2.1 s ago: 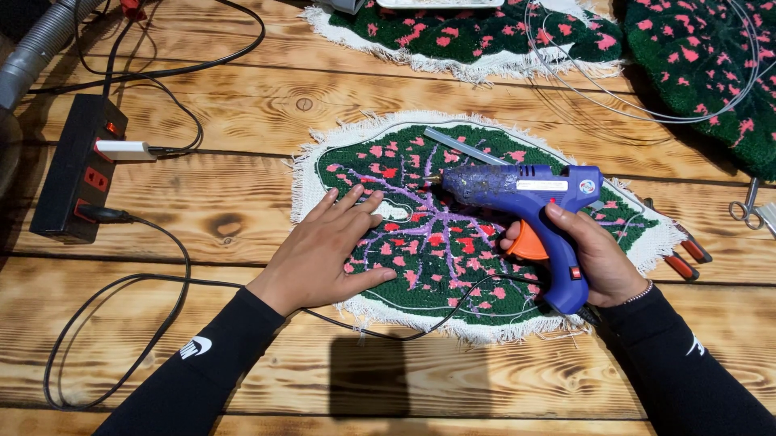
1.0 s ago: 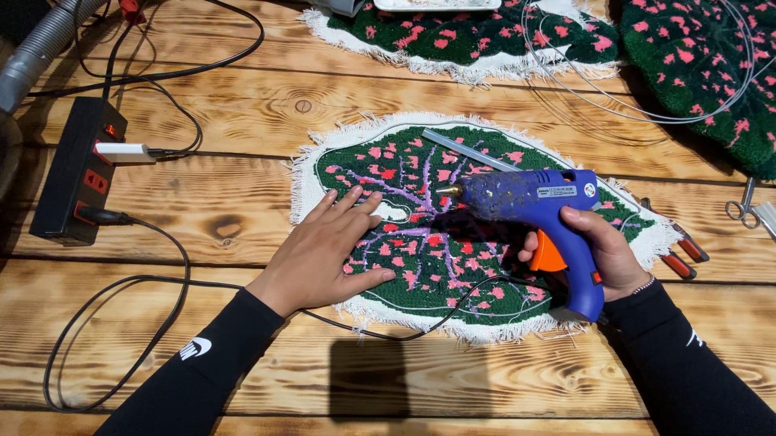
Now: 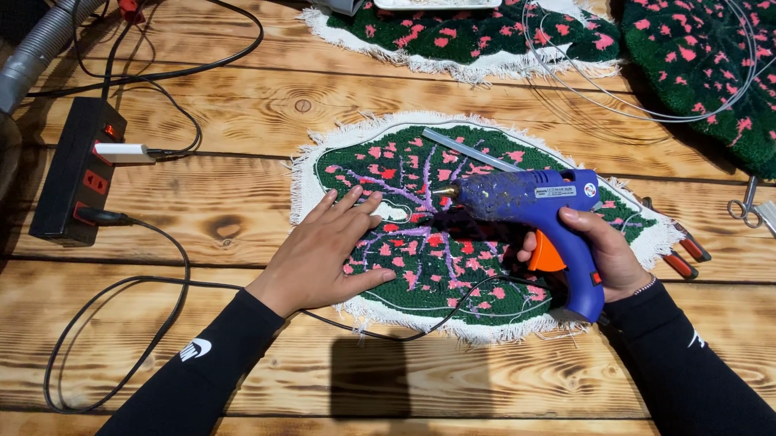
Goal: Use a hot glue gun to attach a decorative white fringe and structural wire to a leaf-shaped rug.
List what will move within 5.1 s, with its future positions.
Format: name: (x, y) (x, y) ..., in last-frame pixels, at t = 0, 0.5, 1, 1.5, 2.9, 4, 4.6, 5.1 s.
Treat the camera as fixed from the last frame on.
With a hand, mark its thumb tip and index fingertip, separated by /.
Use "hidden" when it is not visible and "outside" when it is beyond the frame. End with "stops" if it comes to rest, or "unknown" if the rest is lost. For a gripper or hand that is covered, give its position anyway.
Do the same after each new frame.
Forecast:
blue hot glue gun: (547, 203) (546, 203) (524, 211) (526, 213) stops
right hand: (565, 211)/(526, 218) (566, 211)/(525, 218) (538, 219)/(506, 222) (541, 216)/(525, 256) (527, 239)/(522, 258) (529, 232)/(517, 251) (529, 235)/(521, 255) (534, 232)/(518, 252)

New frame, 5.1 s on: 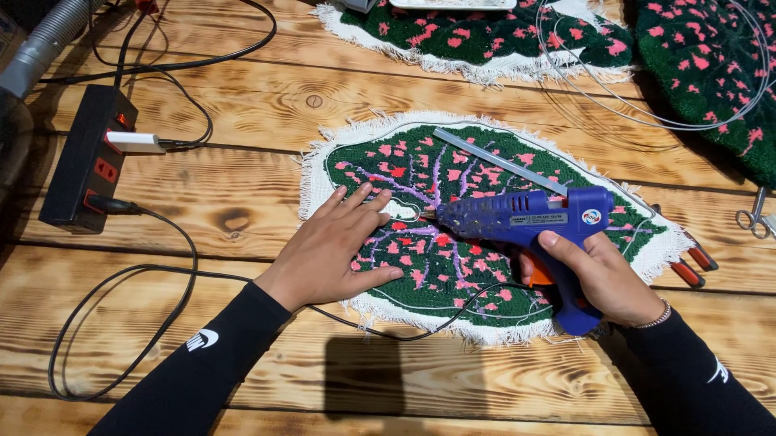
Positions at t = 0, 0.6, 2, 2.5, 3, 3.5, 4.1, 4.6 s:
right hand: (545, 235)/(528, 255) (539, 235)/(537, 265) (537, 242)/(529, 260) (546, 234)/(521, 238) (538, 242)/(529, 258) (544, 234)/(520, 235) (537, 241)/(530, 261) (540, 241)/(525, 255)

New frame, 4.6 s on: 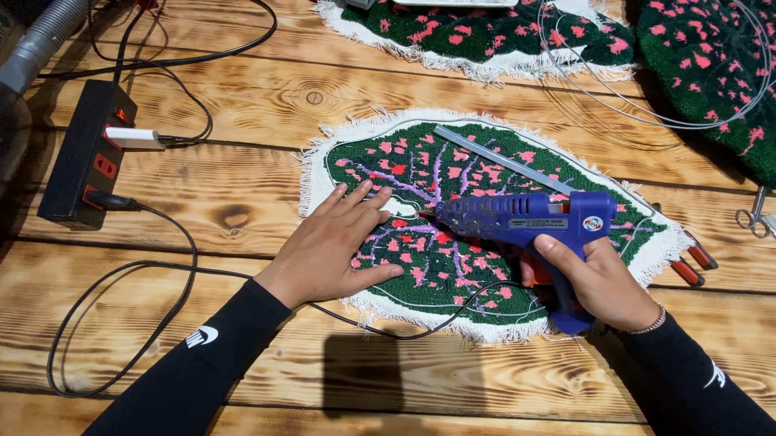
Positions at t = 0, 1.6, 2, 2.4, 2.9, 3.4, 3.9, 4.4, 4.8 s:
right hand: (541, 241)/(526, 254) (544, 233)/(523, 245) (540, 239)/(535, 262) (541, 238)/(540, 263) (552, 234)/(521, 235) (543, 239)/(524, 239) (541, 240)/(522, 245) (540, 240)/(520, 244) (541, 241)/(522, 253)

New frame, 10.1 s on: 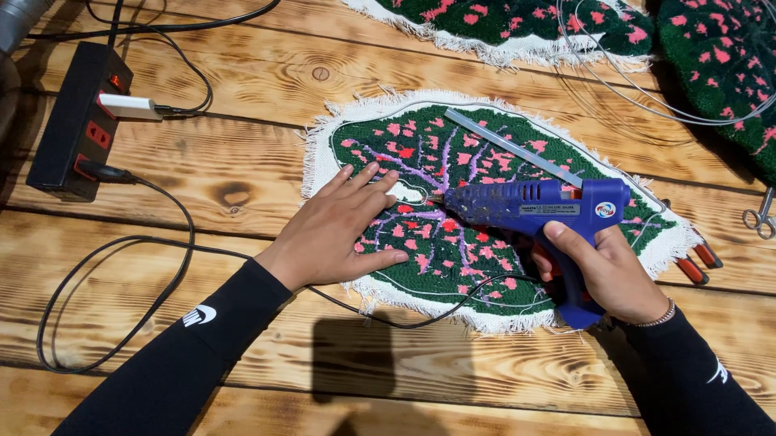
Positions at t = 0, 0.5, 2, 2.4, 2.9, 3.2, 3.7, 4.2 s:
right hand: (550, 227)/(540, 245) (549, 225)/(535, 240) (553, 212)/(549, 245) (551, 209)/(550, 241) (553, 208)/(529, 222) (556, 210)/(536, 228) (551, 213)/(548, 239) (553, 215)/(539, 230)

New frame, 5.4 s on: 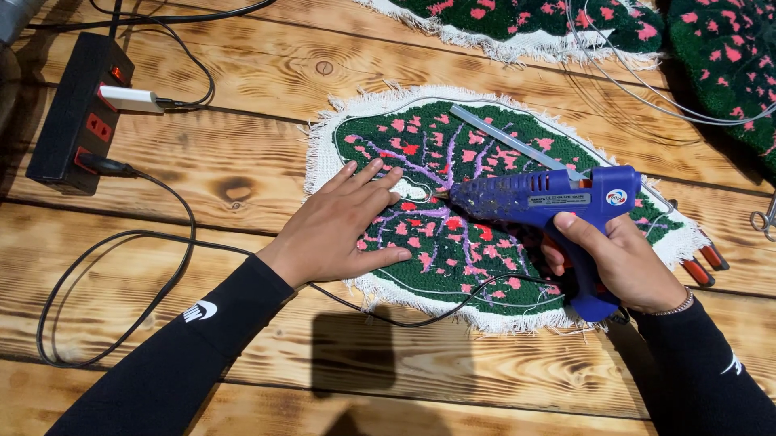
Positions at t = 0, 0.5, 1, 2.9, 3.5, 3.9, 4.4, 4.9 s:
blue hot glue gun: (555, 205) (556, 209) (554, 209) (552, 192) (544, 178) (531, 177) (542, 168) (539, 169)
right hand: (559, 219)/(555, 240) (564, 226)/(542, 234) (557, 227)/(552, 255) (557, 206)/(550, 221) (547, 197)/(549, 216) (533, 200)/(541, 207) (549, 192)/(546, 194) (543, 189)/(553, 215)

